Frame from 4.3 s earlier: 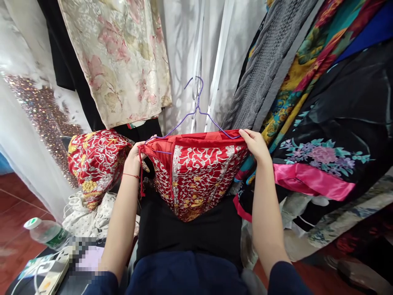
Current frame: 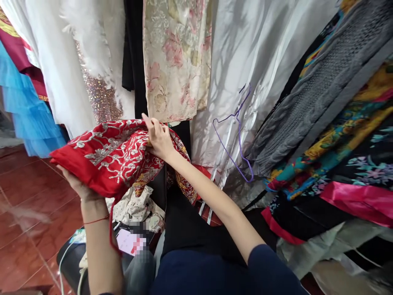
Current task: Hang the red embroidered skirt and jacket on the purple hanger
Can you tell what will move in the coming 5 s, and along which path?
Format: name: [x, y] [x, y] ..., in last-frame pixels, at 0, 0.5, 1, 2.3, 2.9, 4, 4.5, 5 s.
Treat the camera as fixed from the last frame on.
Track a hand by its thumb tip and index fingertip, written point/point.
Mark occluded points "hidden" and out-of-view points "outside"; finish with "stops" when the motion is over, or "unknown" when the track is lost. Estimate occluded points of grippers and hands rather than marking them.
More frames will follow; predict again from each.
red embroidered skirt: [120, 156] [122, 153] hidden [228, 189] [227, 190] [234, 186] [229, 184] [231, 175]
purple wire hanger: [236, 127] [236, 127] [236, 127] [236, 127] [237, 122] [233, 121] [238, 120] [240, 119]
left hand: [64, 163]/[87, 139] [102, 159]/[111, 140] [174, 163]/[163, 146] [217, 140]/[215, 149] [227, 145]/[224, 154] [214, 153]/[216, 152] [199, 174]/[197, 171] [189, 134]/[188, 135]
right hand: [149, 144]/[142, 119] [147, 136]/[129, 129] unknown

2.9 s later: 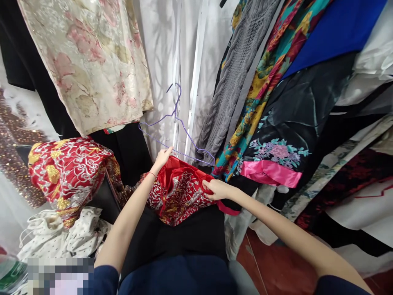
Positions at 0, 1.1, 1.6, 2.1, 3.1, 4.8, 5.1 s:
red embroidered skirt: [179, 190] [181, 186] [179, 184] [180, 175] [176, 175] [180, 167] [182, 166]
purple wire hanger: [176, 125] [167, 124] [174, 122] [178, 121] [180, 121] [183, 118] [183, 118]
left hand: [173, 146]/[174, 155] [161, 157]/[164, 155] [152, 180]/[150, 178] [135, 141]/[134, 142] unknown
right hand: [206, 195]/[205, 189] [193, 147]/[189, 151] [196, 145]/[194, 147] [201, 143]/[204, 146] [203, 154]/[197, 145] [150, 136]/[152, 135] [151, 135]/[154, 137]

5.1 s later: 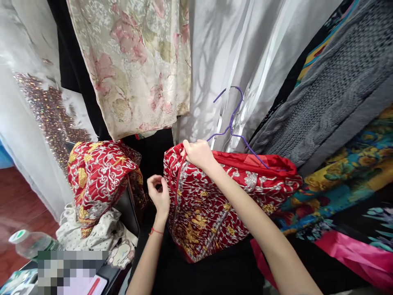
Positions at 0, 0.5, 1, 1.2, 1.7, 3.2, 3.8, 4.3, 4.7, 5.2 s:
left hand: [165, 178]/[162, 177] [179, 184]/[177, 186] [181, 185]/[179, 190] [179, 186]/[178, 191] [179, 186]/[177, 188] [175, 180]/[173, 178] [176, 189]/[173, 181] [174, 192]/[171, 180] stops
right hand: [182, 148]/[186, 150] [183, 149]/[185, 150] [183, 150]/[185, 151] [183, 150]/[185, 151] [184, 150]/[186, 151] [189, 170]/[190, 169] [179, 189]/[181, 191] [177, 192]/[177, 195] [179, 192]/[179, 193] [179, 189]/[179, 192]

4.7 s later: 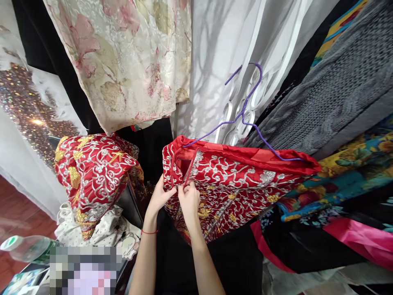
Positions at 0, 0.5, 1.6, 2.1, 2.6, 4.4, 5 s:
left hand: [178, 186]/[174, 174] [179, 185]/[174, 174] [178, 174]/[174, 165] [177, 134]/[174, 142] [163, 132]/[166, 139] [177, 178]/[175, 184] [182, 178]/[182, 183]
right hand: [182, 185]/[182, 185] [182, 182]/[182, 185] [183, 169]/[181, 168] [301, 167]/[290, 172] [326, 139]/[307, 156] [180, 176]/[176, 183] [189, 152]/[183, 158]

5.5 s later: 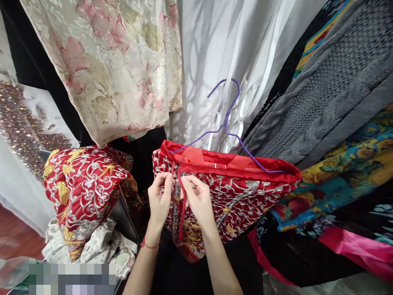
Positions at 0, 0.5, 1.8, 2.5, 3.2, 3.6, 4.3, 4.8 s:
left hand: [171, 177]/[174, 179] [170, 210]/[175, 207] [176, 173]/[175, 174] [169, 182]/[164, 168] [172, 185]/[174, 180] [156, 186]/[161, 190] [166, 199]/[166, 199] [171, 175]/[173, 178]
right hand: [183, 178]/[179, 189] [168, 196]/[163, 199] [178, 204]/[170, 203] [170, 178]/[168, 179] [176, 182]/[175, 184] [181, 181]/[179, 182] [185, 184]/[185, 182] [190, 174]/[187, 183]

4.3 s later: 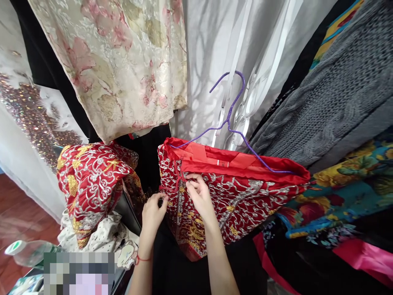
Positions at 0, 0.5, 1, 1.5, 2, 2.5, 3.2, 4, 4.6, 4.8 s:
left hand: [167, 196]/[168, 196] [171, 172]/[174, 176] [180, 177]/[178, 181] [169, 173]/[172, 180] [177, 166]/[178, 166] [189, 159]/[188, 157] [169, 159]/[175, 160] [190, 173]/[189, 168] [167, 148]/[167, 150] [160, 149]/[160, 150]
right hand: [186, 182]/[186, 180] [191, 172]/[187, 181] [184, 173]/[179, 178] [189, 168]/[185, 175] [183, 156]/[180, 161] [188, 149]/[185, 155] [197, 145]/[193, 150] [184, 165]/[178, 165] [200, 156]/[197, 156] [205, 156]/[201, 158]

